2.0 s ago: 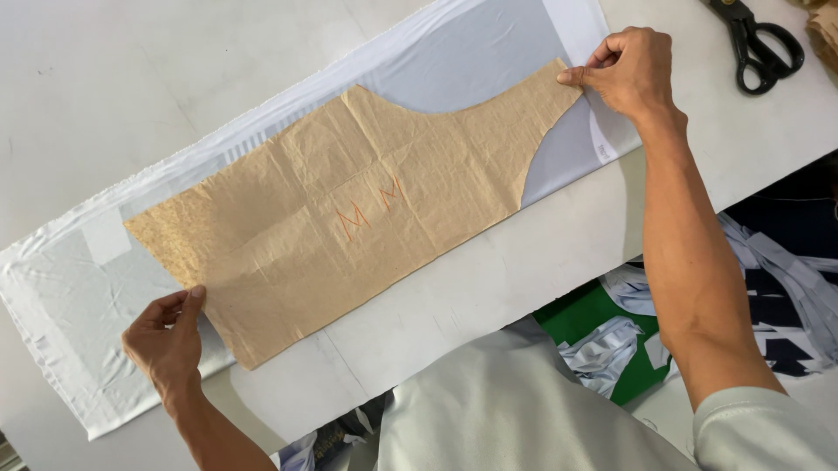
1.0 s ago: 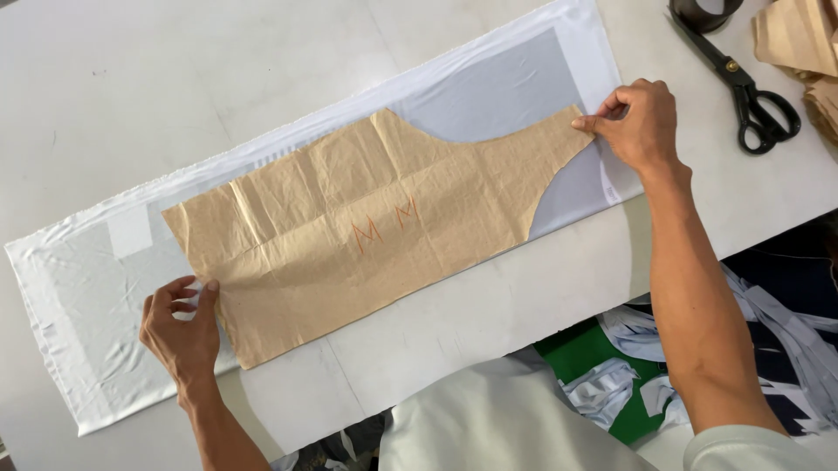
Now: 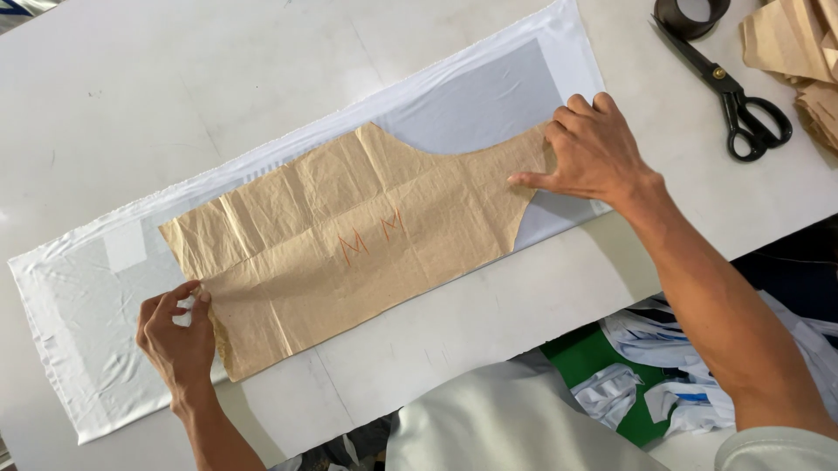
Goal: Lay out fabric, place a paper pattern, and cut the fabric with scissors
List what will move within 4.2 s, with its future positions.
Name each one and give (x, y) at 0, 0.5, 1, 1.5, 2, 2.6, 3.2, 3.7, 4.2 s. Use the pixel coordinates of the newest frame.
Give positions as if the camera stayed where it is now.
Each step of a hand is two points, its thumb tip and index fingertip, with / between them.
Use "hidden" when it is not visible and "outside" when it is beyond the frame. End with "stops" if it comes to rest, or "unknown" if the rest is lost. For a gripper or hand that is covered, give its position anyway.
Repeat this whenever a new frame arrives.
brown paper pattern marked M M: (364, 246) (362, 241) (354, 239) (344, 238) (346, 242) (351, 241) (349, 239) (357, 235) (368, 224)
left hand: (202, 294)/(196, 285) (202, 293)/(196, 283) (200, 292)/(189, 280) (197, 291)/(189, 282) (201, 293)/(190, 284) (204, 292)/(191, 283) (199, 294)/(188, 285) (216, 262)/(204, 252) (602, 306)/(595, 286)
right hand: (514, 179)/(565, 153) (477, 213)/(551, 177) (478, 211)/(549, 143) (476, 216)/(549, 147) (480, 220)/(547, 151) (483, 224)/(547, 150) (481, 235)/(550, 148) (478, 236)/(552, 146) (481, 231)/(549, 141)

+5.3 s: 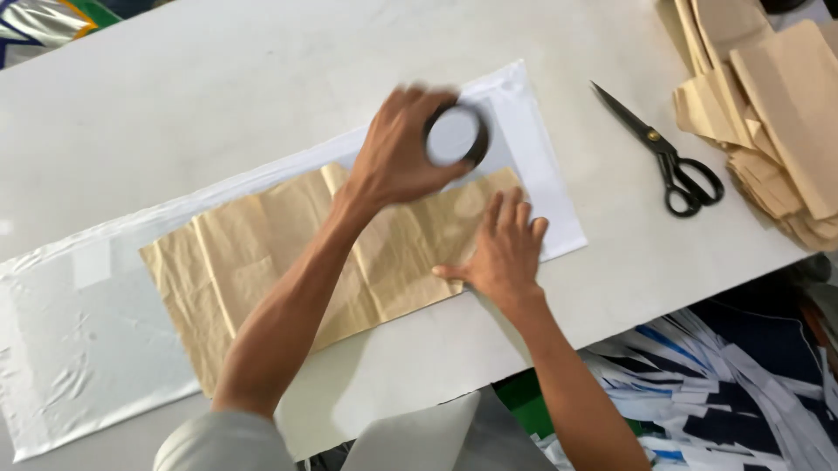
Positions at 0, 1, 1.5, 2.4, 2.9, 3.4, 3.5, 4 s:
black tailor's scissors: (661, 145) (661, 145) (661, 145) (650, 171) (594, 311) (450, 396) (442, 395) (432, 366)
dark ring-shaped pattern weight: (456, 136) (364, 234) (392, 234) stops
left hand: (470, 166)/(459, 99) (428, 261)/(431, 207) (454, 257)/(492, 206) (454, 262)/(516, 195) (449, 260)/(511, 197) stops
right hand: (436, 275)/(500, 193) (433, 270)/(499, 192) (485, 225)/(510, 194) (640, 230)/(658, 212) (558, 349)/(600, 316) (424, 450)/(460, 410) (421, 449)/(453, 409) (407, 416)/(441, 382)

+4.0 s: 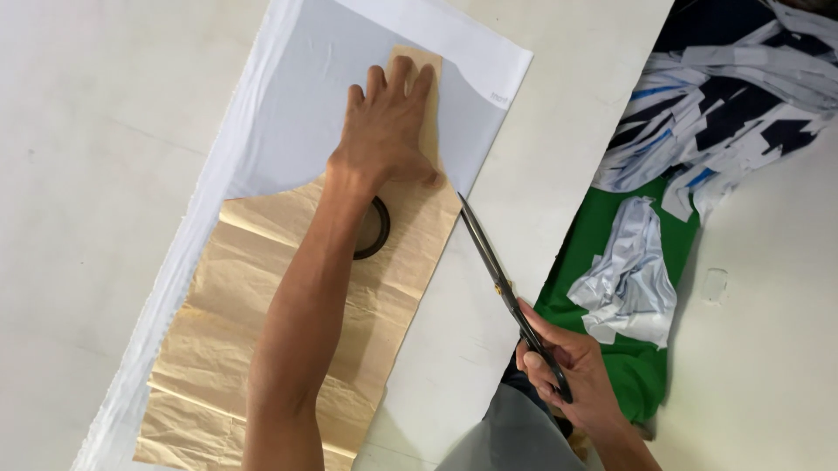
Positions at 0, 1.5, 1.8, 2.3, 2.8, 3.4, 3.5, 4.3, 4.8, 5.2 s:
black tailor's scissors: (508, 296) (500, 275) (496, 275) (485, 263) (482, 255) (475, 240) (472, 235) (463, 224) (461, 210) (460, 209)
left hand: (434, 186)/(427, 77) (440, 189)/(428, 73) (440, 189)/(428, 71) (443, 191)/(429, 72) (385, 130)/(426, 70) (386, 121)/(430, 69) (388, 122)/(430, 67) (389, 119)/(429, 66) (395, 119)/(434, 67) (398, 118)/(434, 66)
right hand: (526, 356)/(524, 300) (516, 339)/(516, 286) (513, 341)/(514, 284) (493, 334)/(503, 277) (493, 325)/(500, 269) (476, 312)/(487, 258) (471, 308)/(484, 255) (455, 293)/(471, 242) (450, 280)/(467, 228) (445, 274)/(462, 226)

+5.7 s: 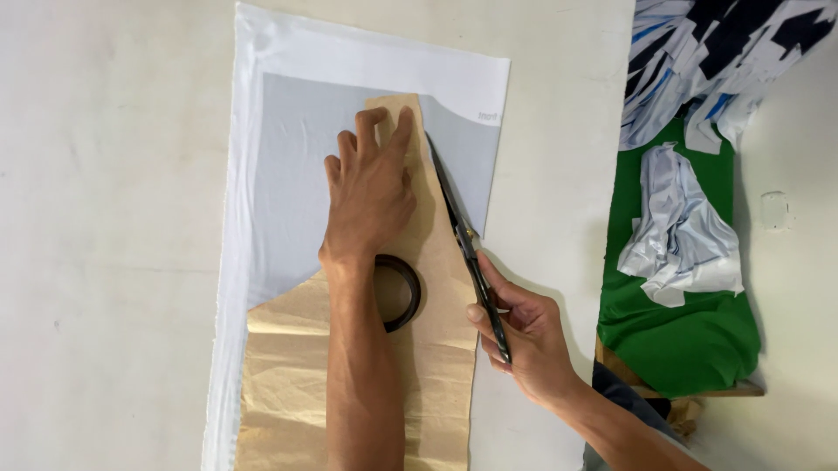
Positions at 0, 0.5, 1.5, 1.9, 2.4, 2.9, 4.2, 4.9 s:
black tailor's scissors: (469, 249) (461, 238) (461, 223) (461, 215) (459, 205) (457, 202) (445, 156) (545, 70)
right hand: (470, 315)/(474, 254) (464, 302)/(470, 243) (460, 283)/(468, 228) (459, 272)/(465, 226) (459, 267)/(466, 222) (452, 260)/(461, 215) (446, 199)/(453, 163) (531, 155)/(552, 88)

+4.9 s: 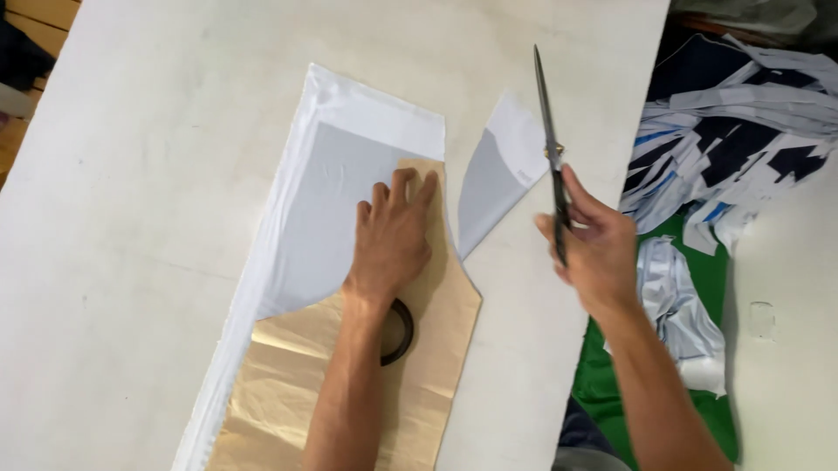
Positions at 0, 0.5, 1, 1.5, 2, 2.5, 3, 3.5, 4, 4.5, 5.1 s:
black tailor's scissors: (555, 164) (608, 187) (564, 177) (539, 178) (540, 172) (530, 169) (525, 172) (513, 171) (507, 170) (506, 170) (501, 165)
curved gray and white fabric offcut: (500, 170) (532, 93) (542, 26) stops
left hand: (407, 236)/(430, 185) (398, 238)/(423, 183) (420, 192)/(422, 183) (421, 191)/(425, 186) (421, 190)/(426, 184) stops
right hand: (534, 229)/(559, 178) (637, 242)/(624, 192) (623, 167)/(575, 172) (599, 181)/(548, 172) (601, 186)/(545, 166) (593, 155)/(538, 161) (587, 187)/(535, 163) (579, 184)/(526, 164) (572, 185)/(518, 162) (562, 177)/(515, 164) (557, 174)/(508, 158)

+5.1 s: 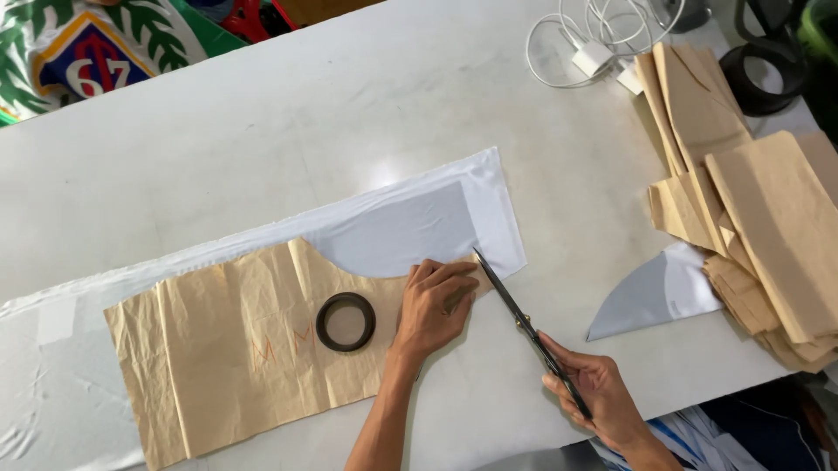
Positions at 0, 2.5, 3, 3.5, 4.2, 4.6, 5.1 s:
black tailor's scissors: (529, 330) hidden (600, 298) (615, 275) (636, 242) (598, 258) (575, 237)
left hand: (470, 290)/(477, 286) (492, 305)/(482, 305) (500, 304)/(473, 293) (499, 299)/(478, 289) (504, 308)/(480, 299) (499, 311)/(476, 296) (495, 314)/(474, 298)

